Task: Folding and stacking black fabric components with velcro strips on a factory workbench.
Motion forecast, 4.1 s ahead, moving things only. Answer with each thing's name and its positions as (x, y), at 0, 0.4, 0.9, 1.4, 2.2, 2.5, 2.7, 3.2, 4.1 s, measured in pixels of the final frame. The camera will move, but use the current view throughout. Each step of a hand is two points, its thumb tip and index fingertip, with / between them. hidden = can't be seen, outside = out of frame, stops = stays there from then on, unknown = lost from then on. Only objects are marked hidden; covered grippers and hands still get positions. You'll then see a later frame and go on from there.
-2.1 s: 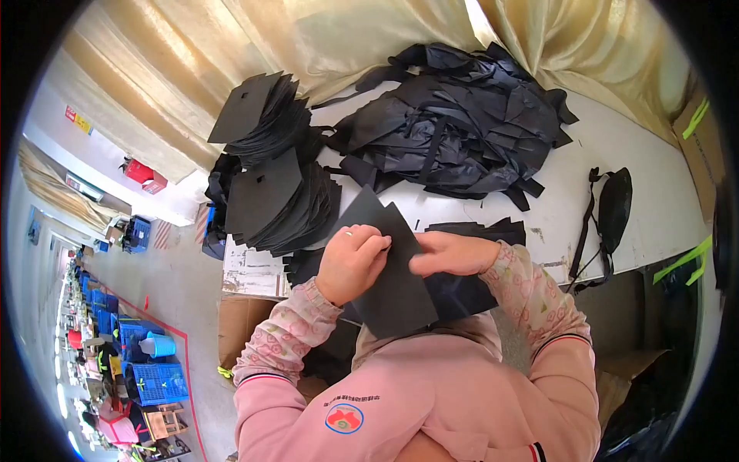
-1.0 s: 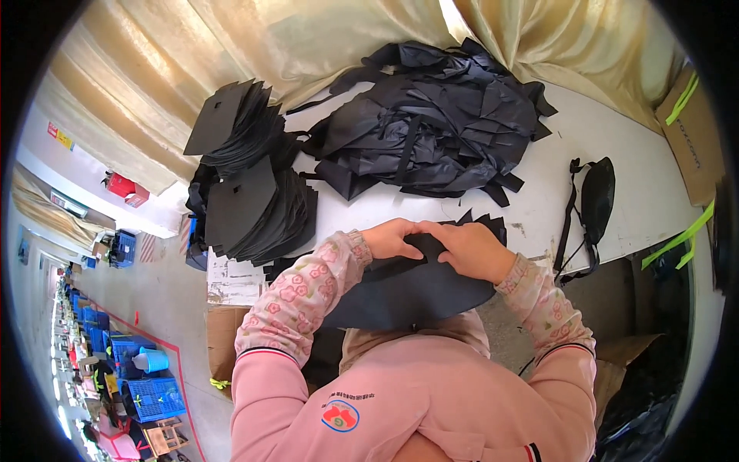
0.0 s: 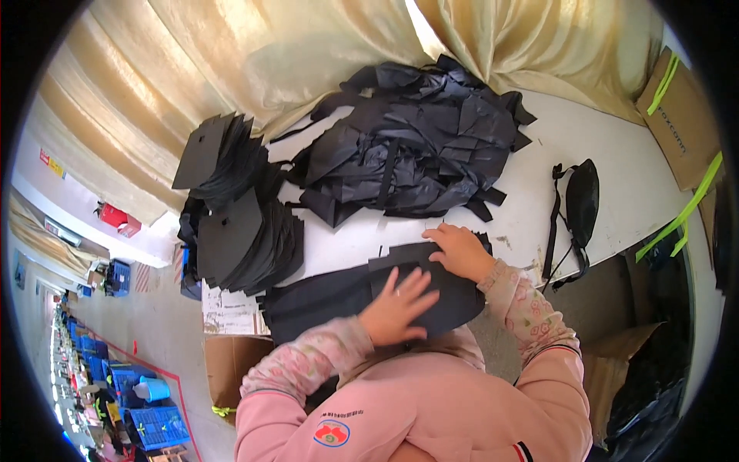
black fabric piece with strap: (402, 182) (410, 185) (383, 189) (374, 209) (356, 317) (368, 331) (370, 308) stops
left hand: (422, 336)/(436, 295) (422, 348)/(437, 308) (416, 268)/(390, 222) (328, 184)/(322, 160) (275, 274)/(283, 259) (266, 319)/(263, 312) (289, 304)/(280, 299) (290, 301)/(279, 296) (292, 298)/(271, 293)
right hand: (439, 253)/(429, 231) (463, 198)/(464, 186) (416, 217)/(436, 195) (429, 204)/(430, 177) (467, 384)/(469, 363) (459, 296)/(460, 287) (454, 267)/(459, 261) (438, 332)/(409, 297) (455, 317)/(443, 302)

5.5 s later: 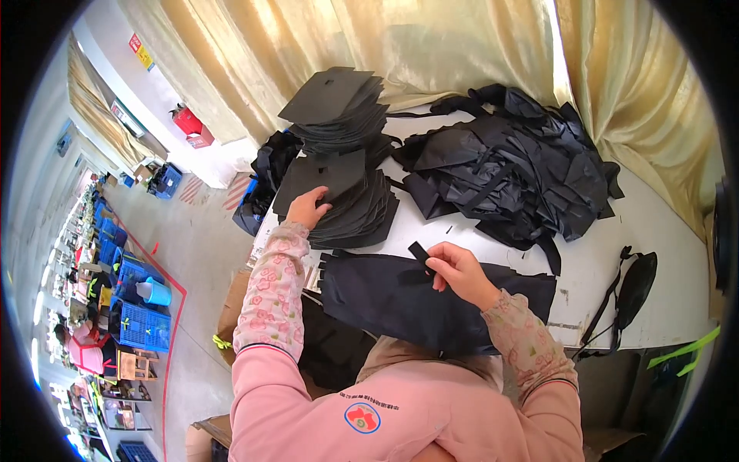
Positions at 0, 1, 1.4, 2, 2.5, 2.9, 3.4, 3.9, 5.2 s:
stiff black slotted panel: (320, 182) (418, 291) (442, 295) (475, 309) (472, 314) (475, 314) (481, 312) stops
black fabric piece with strap: (421, 303) (469, 316) (393, 292) (403, 296) stops
black fabric piece with strap: hidden hidden hidden hidden hidden hidden (511, 170) (511, 167) (486, 150)
left hand: (330, 207)/(325, 190) (424, 271)/(428, 254) (356, 233)/(356, 228) (447, 271)/(453, 248) (475, 294)/(495, 284) (489, 285)/(503, 261) unknown
right hand: (430, 262)/(428, 264) (449, 249)/(439, 260) (476, 275)/(467, 255) (499, 296)/(496, 263) (500, 301)/(499, 272) (500, 296)/(500, 268) (530, 204)/(541, 171) (549, 186)/(545, 167) (522, 165)/(518, 121)

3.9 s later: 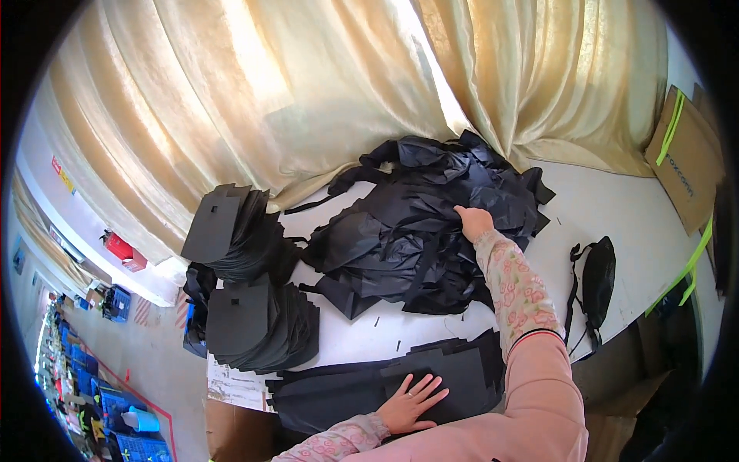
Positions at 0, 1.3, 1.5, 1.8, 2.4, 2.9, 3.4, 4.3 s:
black fabric piece with strap: (421, 225) (352, 280) (354, 341) (392, 374) (290, 351) (305, 341) (344, 385) (373, 437)
left hand: (438, 425)/(448, 392) (361, 347)/(356, 335) (379, 343)/(364, 309) (392, 348)/(400, 330) (233, 340)/(241, 322) (251, 337)/(252, 324) (405, 368)/(395, 347) (263, 413)/(261, 402)
right hand: (467, 227)/(457, 209) (401, 278)/(383, 229) (407, 338)/(377, 296) (440, 365)/(407, 353) (369, 362)/(369, 320) (389, 334)/(376, 328) (416, 404)/(425, 396) (491, 399)/(493, 383)

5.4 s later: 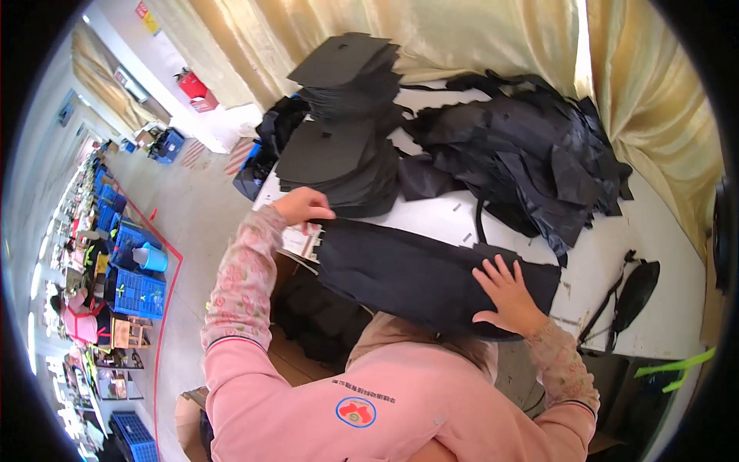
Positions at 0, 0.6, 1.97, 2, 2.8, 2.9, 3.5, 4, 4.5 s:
stiff black slotted panel: (324, 150) (318, 154) (470, 271) (468, 273) (491, 295) stops
black fabric piece with strap: (421, 277) (392, 284) (403, 300) (403, 300) (402, 272) (397, 272) (431, 294) stops
left hand: (331, 218)/(325, 220) (348, 187)/(334, 165) (421, 268)/(435, 235) (431, 265)/(440, 230) (267, 207)/(267, 204) (281, 211)/(278, 206) (480, 276)/(496, 266) (482, 272)/(500, 254) (494, 264)/(511, 238)
right hand: (477, 320)/(480, 273) (454, 250)/(452, 250) (456, 242)/(451, 233) (451, 247)/(445, 239) (508, 275)/(503, 253) (507, 278)/(503, 254) (502, 289)/(502, 252) (506, 287)/(508, 250) (507, 280)/(513, 247)

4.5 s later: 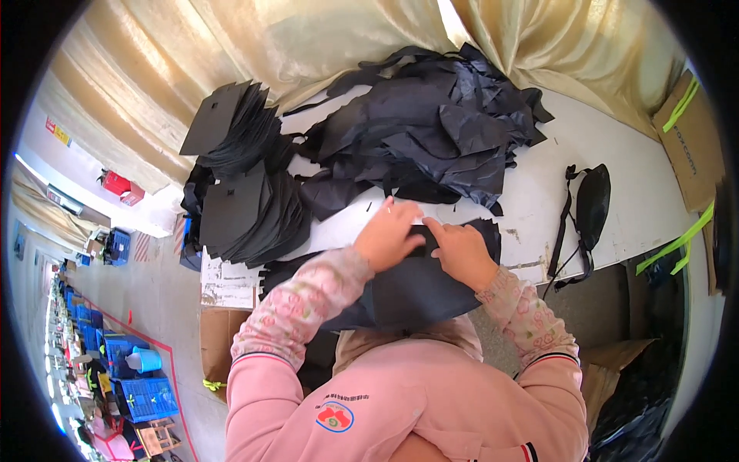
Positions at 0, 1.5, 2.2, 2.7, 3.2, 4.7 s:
black fabric piece with strap: (433, 144) (353, 183) (358, 201) (329, 217) (368, 318) (349, 293)
left hand: (418, 247)/(423, 216) (311, 181)/(308, 167) (351, 205)/(345, 187) (285, 214)/(281, 197) (250, 302)/(249, 297) (254, 234)/(242, 222)
right hand: (439, 256)/(429, 223) (420, 189)/(415, 185) (361, 235)/(386, 181) (427, 246)/(406, 233) (477, 283)/(464, 276) (359, 258)/(355, 261)

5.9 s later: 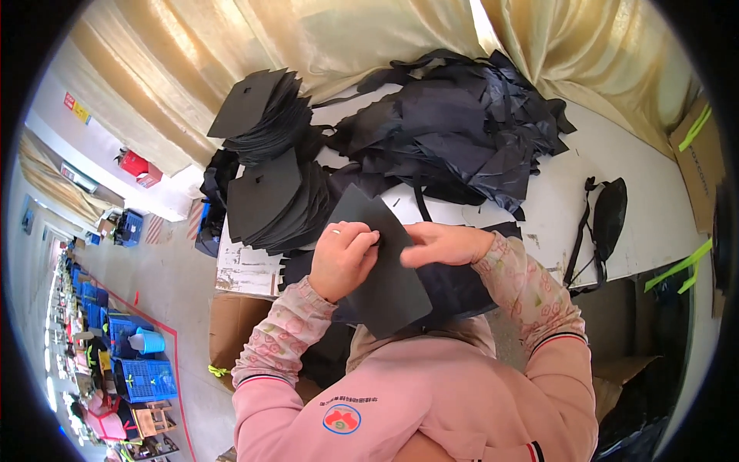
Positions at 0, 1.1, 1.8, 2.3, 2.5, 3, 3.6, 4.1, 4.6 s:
stiff black slotted panel: (381, 263) (437, 283) (472, 273) (460, 277) (461, 274) (470, 272) (477, 270) (496, 279) (496, 279)
black fabric piece with strap: (450, 289) (450, 289) (366, 280) (380, 294) stops
black fabric piece with strap: hidden hidden hidden (461, 154) (461, 154) (461, 154) (461, 154) (461, 154) (449, 182)
left hand: (372, 246)/(378, 237) (391, 274)/(380, 259) (292, 278)/(282, 273) (430, 250)/(438, 232) (443, 257)/(456, 240) (443, 251)/(451, 236) (446, 248)/(453, 228) (439, 318)/(457, 275) (397, 203)/(426, 207)
right hand: (398, 254)/(382, 253) (434, 260)/(423, 232) (472, 245)/(466, 222) (464, 258)/(453, 228) (465, 259)/(456, 231) (464, 254)/(454, 226) (466, 255)/(457, 228) (486, 193)/(484, 176) (422, 238)/(423, 232)

